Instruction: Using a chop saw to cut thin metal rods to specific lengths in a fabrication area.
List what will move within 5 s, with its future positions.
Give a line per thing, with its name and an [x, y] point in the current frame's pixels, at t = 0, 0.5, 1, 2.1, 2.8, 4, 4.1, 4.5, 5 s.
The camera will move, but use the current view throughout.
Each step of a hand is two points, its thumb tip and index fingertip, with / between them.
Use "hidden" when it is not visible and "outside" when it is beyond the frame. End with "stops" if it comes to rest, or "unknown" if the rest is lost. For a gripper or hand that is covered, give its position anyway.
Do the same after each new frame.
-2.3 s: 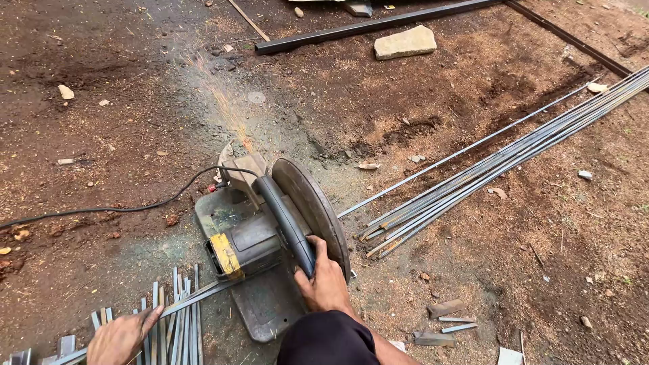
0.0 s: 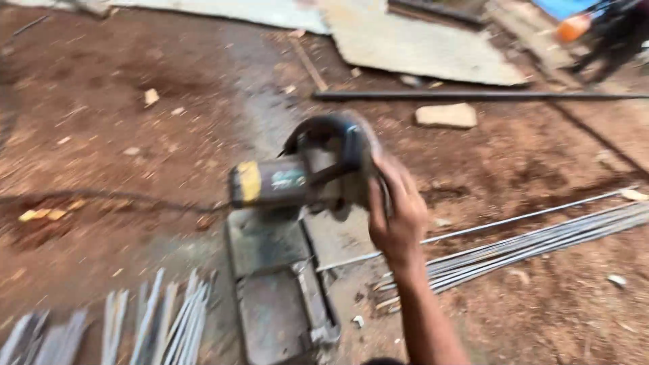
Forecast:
chop saw with black handle and yellow-taped motor: [314, 174] [341, 152] [341, 152] [341, 152] [341, 152] [341, 152] [341, 152] [353, 182] [346, 234]
long thin metal rod: [477, 227] [498, 233] [421, 252] [367, 290] [348, 292] [384, 285] [391, 284] [390, 274] [369, 272]
short thin metal rod: hidden hidden [205, 346] [308, 303] [302, 298] [296, 299] [293, 302] [235, 298] [221, 296]
right hand: [374, 180]/[380, 158] [402, 253]/[402, 259] [359, 269]/[355, 268] [351, 296]/[348, 287] [351, 288]/[352, 281] [343, 296]/[342, 285] [339, 297]/[338, 287] [349, 92]/[358, 81] [370, 223]/[376, 207]

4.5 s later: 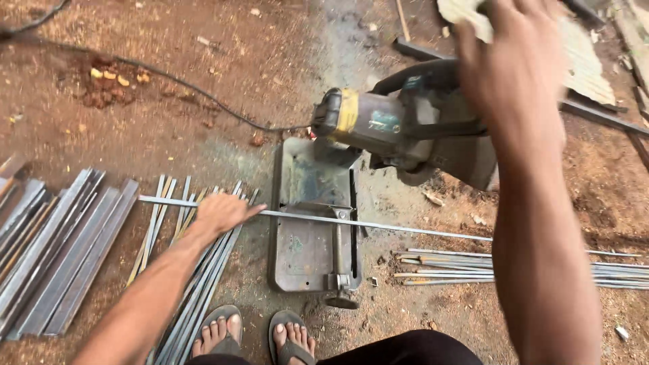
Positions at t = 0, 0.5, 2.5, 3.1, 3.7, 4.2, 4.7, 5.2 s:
chop saw with black handle and yellow-taped motor: [421, 127] [380, 180] [376, 205] [359, 205] [352, 203] stops
long thin metal rod: [406, 229] [387, 221] hidden [426, 238] [416, 228] stops
short thin metal rod: [248, 211] [236, 206] hidden [237, 213] [229, 207] stops
left hand: [263, 211]/[231, 219] [244, 205]/[211, 214] unknown
right hand: [471, 22]/[482, 13] [416, 174]/[422, 161] [417, 223]/[408, 230] [369, 238]/[386, 223] [360, 239]/[383, 224] [357, 239]/[378, 224] stops

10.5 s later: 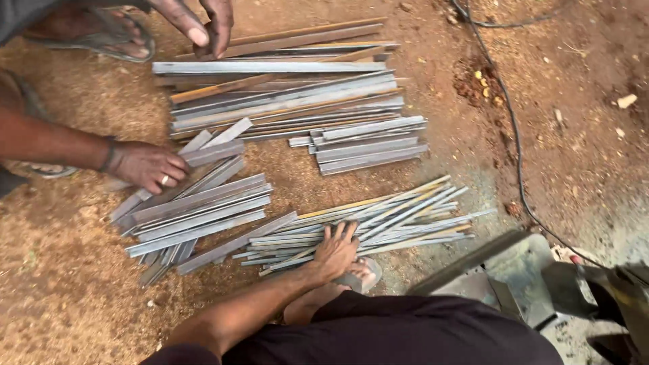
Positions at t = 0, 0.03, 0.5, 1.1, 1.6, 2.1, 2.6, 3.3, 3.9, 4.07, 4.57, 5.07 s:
short thin metal rod: [370, 236] [372, 235] [372, 249] [385, 235] [430, 192] [359, 219] [357, 217] [359, 208] [353, 201] [354, 203] [358, 202] [365, 203]
left hand: [367, 263]/[351, 247] [365, 266]/[350, 248] [355, 260]/[353, 248] [347, 236]/[341, 229] [396, 281]/[418, 255] [327, 242]/[311, 240] [334, 233]/[316, 227] [330, 229]/[316, 218] [325, 223]/[309, 211] [323, 224]/[308, 211] [325, 226]/[310, 214] [330, 227]/[316, 223]

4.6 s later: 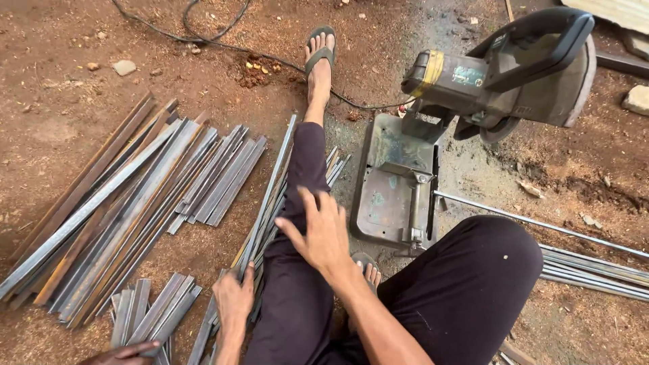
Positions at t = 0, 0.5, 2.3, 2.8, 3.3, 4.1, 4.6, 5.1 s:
long thin metal rod: [542, 224] [542, 224] [542, 224] [542, 224] [542, 224] [571, 202] [544, 192] [520, 203]
short thin metal rod: [257, 225] [260, 221] [303, 72] [436, 58] [400, 119] [319, 192] [326, 168] [338, 161]
left hand: [250, 263]/[235, 268] [254, 260]/[245, 269] [265, 131]/[247, 126] [392, 57]/[389, 39] [420, 125]/[412, 124] [287, 196]/[277, 191] [297, 174]/[287, 166] [326, 165]/[319, 159]
right hand: [277, 228]/[307, 194] [251, 244]/[282, 188] unknown

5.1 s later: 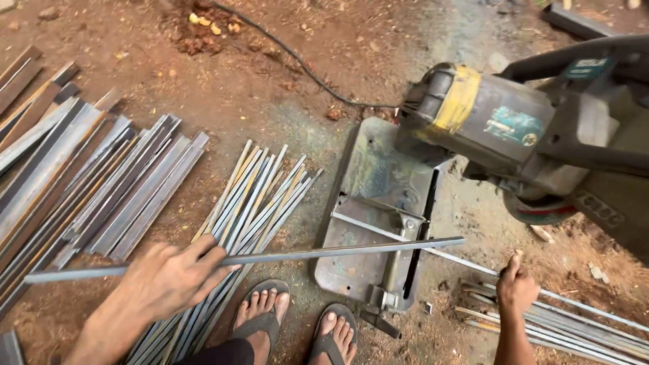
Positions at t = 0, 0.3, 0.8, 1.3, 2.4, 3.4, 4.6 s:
long thin metal rod: [492, 272] [476, 259] [440, 260] [433, 257] [428, 253] [442, 261] [481, 264]
short thin metal rod: [248, 260] [272, 243] [374, 237] [377, 238] [381, 235] [381, 240] [320, 212]
left hand: [225, 272]/[218, 255] [256, 255]/[256, 240] [390, 241]/[381, 239] [373, 239]/[370, 235] [378, 230]/[368, 241] [395, 242]/[363, 243] [317, 210]/[278, 213]
right hand: [515, 253]/[507, 276] [512, 251]/[491, 261] [435, 263]/[439, 251] [432, 261]/[435, 252] [433, 258]/[436, 252] [431, 259]/[434, 251] [382, 233]/[385, 226]

